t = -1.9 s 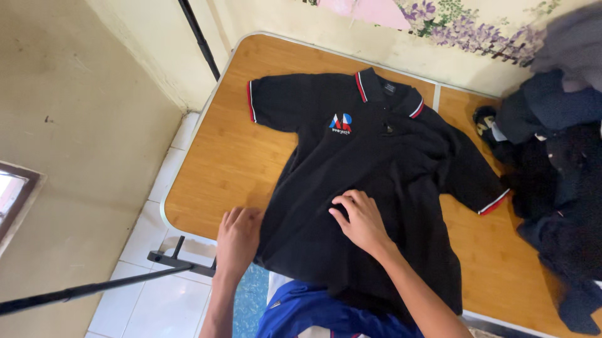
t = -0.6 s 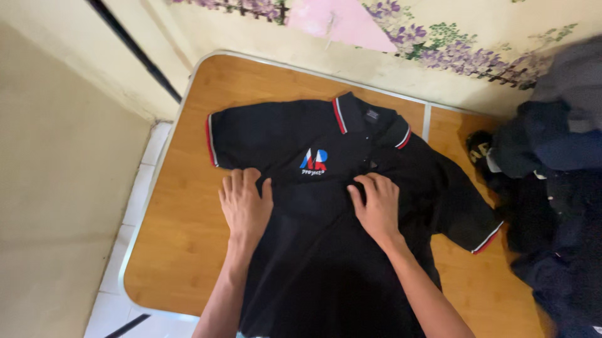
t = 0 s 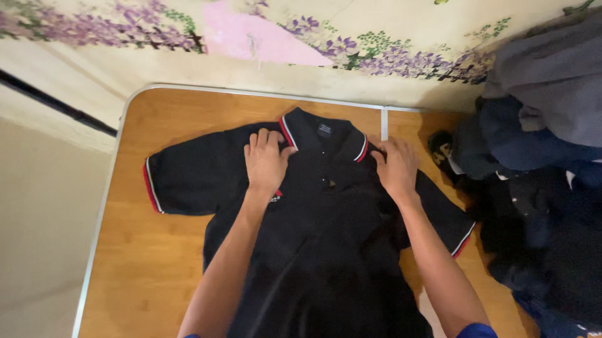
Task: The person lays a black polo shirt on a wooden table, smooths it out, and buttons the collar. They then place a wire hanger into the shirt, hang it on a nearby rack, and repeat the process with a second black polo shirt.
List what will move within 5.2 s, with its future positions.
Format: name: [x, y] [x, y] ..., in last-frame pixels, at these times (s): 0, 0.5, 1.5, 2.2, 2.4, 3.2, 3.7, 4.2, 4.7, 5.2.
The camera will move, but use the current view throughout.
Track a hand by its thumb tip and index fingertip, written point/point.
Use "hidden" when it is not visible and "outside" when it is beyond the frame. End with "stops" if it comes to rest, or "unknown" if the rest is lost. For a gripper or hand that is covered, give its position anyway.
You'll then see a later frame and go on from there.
black polo shirt with AR logo: [315, 239] [312, 232] [322, 227] [322, 226] [318, 226] [321, 232] [325, 239] [325, 241] [326, 244] [328, 262]
left hand: [293, 148]/[279, 139] [287, 135]/[279, 135] [387, 176]/[385, 149] [388, 241]/[376, 208] [387, 242]/[374, 207] [374, 301]/[365, 263] outside/[376, 302] outside/[370, 319] outside/[368, 324] outside/[321, 337]
right hand: [373, 153]/[376, 142] [374, 129]/[377, 122] [451, 173]/[462, 161] [413, 211]/[416, 215] [423, 202]/[420, 207] [418, 277]/[416, 271] [417, 327]/[428, 300] outside/[440, 318] outside outside/[408, 337]

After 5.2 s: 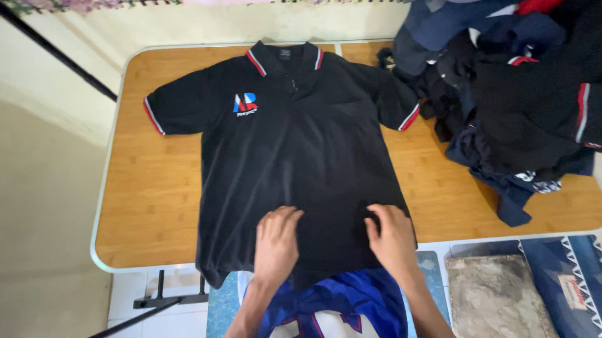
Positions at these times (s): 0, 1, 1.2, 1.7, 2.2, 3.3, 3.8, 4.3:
black polo shirt with AR logo: [296, 146] [290, 157] [292, 159] [289, 159] [289, 156] [285, 151] [280, 150] [276, 148]
left hand: [297, 227]/[298, 210] [206, 263]/[193, 261] [197, 263]/[196, 261] [193, 263]/[185, 264] [203, 187]/[193, 190] [206, 129]/[197, 129] [165, 116]/[135, 117] [150, 102]/[136, 95]
right hand: [368, 219]/[373, 206] [301, 230]/[302, 214] [298, 230]/[298, 214] [298, 230]/[299, 214] [282, 196]/[284, 178] [264, 143]/[268, 125] [249, 119]/[251, 105] [244, 113]/[247, 95]

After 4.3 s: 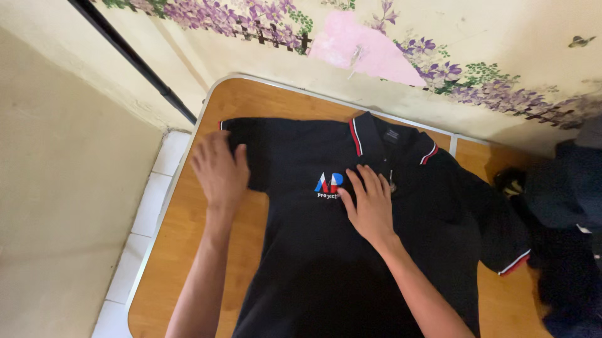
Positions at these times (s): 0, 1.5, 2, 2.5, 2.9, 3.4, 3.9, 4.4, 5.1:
black polo shirt with AR logo: [371, 255] [373, 241] [371, 233] [373, 231] [373, 230] [373, 232] [374, 231] [378, 235] [366, 235]
left hand: [243, 149]/[231, 137] [368, 194]/[364, 167] [442, 189]/[442, 160] [445, 191]/[443, 159] [447, 191]/[445, 160] [479, 268]/[473, 226] [476, 267]/[473, 227] [476, 269]/[473, 229] [416, 314]/[415, 275]
right hand: [340, 191]/[348, 170] [439, 203]/[446, 191] [485, 180]/[487, 176] [504, 203]/[515, 191] [525, 220]/[534, 217] [510, 247]/[531, 241] [513, 248]/[537, 247] [547, 234]/[569, 235] [460, 296]/[471, 302]

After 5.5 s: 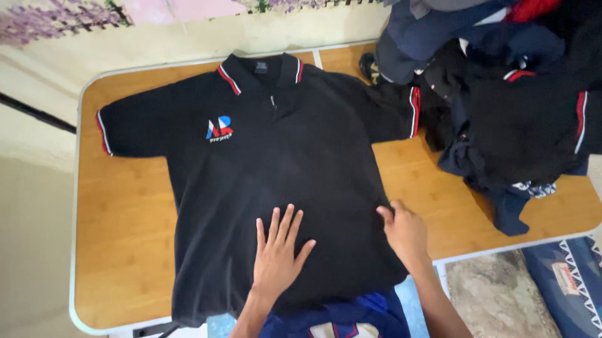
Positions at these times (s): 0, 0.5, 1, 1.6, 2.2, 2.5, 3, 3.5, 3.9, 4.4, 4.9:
black polo shirt with AR logo: [280, 167] [281, 172] [280, 178] [274, 184] [277, 184] [277, 183] [282, 184] [278, 182] [275, 183] [273, 188] [271, 186]
left hand: [313, 243]/[297, 211] [328, 294]/[315, 247] [318, 296]/[311, 253] [192, 290]/[173, 279] [181, 310]/[172, 309] [172, 268]/[173, 267] [175, 200]/[170, 202] [165, 171]/[165, 176] [165, 157]/[159, 163] [161, 132]/[147, 121] [154, 130]/[138, 110]
right hand: [380, 207]/[394, 204] [391, 245]/[398, 227] [404, 258]/[414, 236] [287, 266]/[288, 242] [256, 278]/[254, 255] [254, 236]/[256, 220] [250, 215]/[249, 196] [236, 177]/[237, 157] [225, 150]/[225, 132] [212, 124]/[209, 105] [208, 121]/[201, 96]

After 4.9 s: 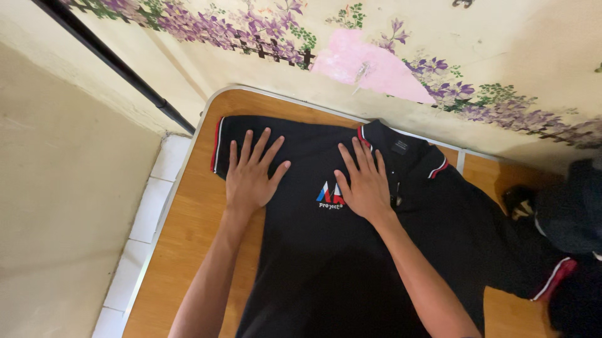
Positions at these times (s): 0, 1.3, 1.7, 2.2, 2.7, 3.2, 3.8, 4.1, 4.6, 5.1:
black polo shirt with AR logo: [369, 265] [379, 268] [385, 266] [384, 271] [376, 267] [376, 267] [376, 267] [376, 267] [368, 260] [370, 264]
left hand: [288, 164]/[280, 136] [263, 282]/[254, 282] [264, 318]/[251, 320] outside outside outside [377, 271]/[367, 259] [376, 205]/[383, 197] [380, 159]/[387, 153] [388, 186]/[389, 179]
right hand: [337, 172]/[343, 145] [340, 305]/[358, 271] outside/[347, 310] outside outside outside [421, 277]/[431, 265] [431, 217]/[428, 206] [426, 166]/[427, 161] [413, 177]/[407, 165]

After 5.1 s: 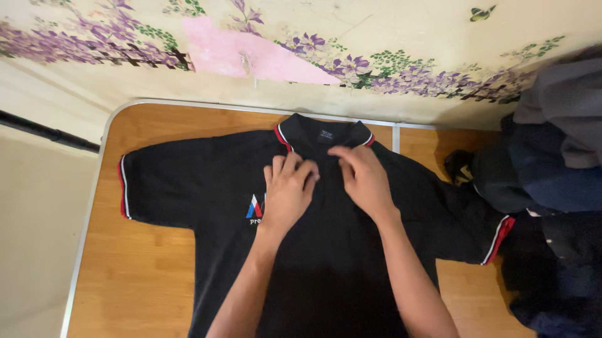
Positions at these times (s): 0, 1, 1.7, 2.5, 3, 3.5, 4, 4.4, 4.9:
left hand: [317, 178]/[316, 170] [325, 197]/[325, 192] [327, 195]/[319, 187] [326, 194]/[315, 190] [328, 193]/[317, 183] [326, 193]/[319, 185] [326, 200]/[327, 191] stops
right hand: [342, 163]/[332, 151] [335, 198]/[341, 180] [331, 197]/[339, 174] [337, 197]/[339, 173] [330, 200]/[337, 180] [334, 198]/[342, 193] [334, 197]/[345, 195] [335, 200]/[333, 191] [333, 202]/[334, 192]

